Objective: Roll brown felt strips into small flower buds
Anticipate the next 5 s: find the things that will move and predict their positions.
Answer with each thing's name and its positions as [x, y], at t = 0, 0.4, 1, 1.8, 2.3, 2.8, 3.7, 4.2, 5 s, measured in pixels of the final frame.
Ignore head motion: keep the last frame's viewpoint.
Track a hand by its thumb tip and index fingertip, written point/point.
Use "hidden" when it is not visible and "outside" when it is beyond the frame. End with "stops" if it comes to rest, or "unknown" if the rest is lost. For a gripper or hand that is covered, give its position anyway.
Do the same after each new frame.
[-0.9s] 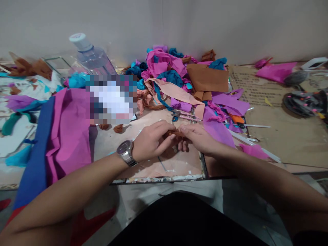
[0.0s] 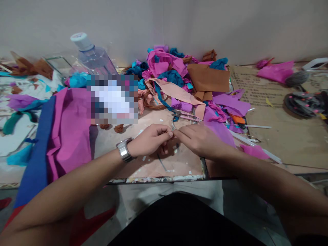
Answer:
small brown felt bud: [172, 135] [168, 133] [167, 136] [165, 135] [175, 126] [188, 117] [180, 128] [170, 126] [173, 120]
left hand: [175, 134]/[169, 142] [174, 134]/[172, 137] [174, 138]/[174, 140] [170, 139]/[169, 141] [181, 133]/[175, 133] [191, 126]/[185, 122] [177, 133]/[173, 125] [162, 120]/[169, 122] [174, 134]/[177, 130]
right hand: [181, 136]/[176, 134] [176, 136]/[177, 136] [176, 138]/[177, 139] [174, 139]/[173, 141] [179, 132]/[181, 135] [184, 126]/[185, 130] [177, 136]/[176, 120] [179, 131]/[179, 132] [175, 134]/[182, 131]

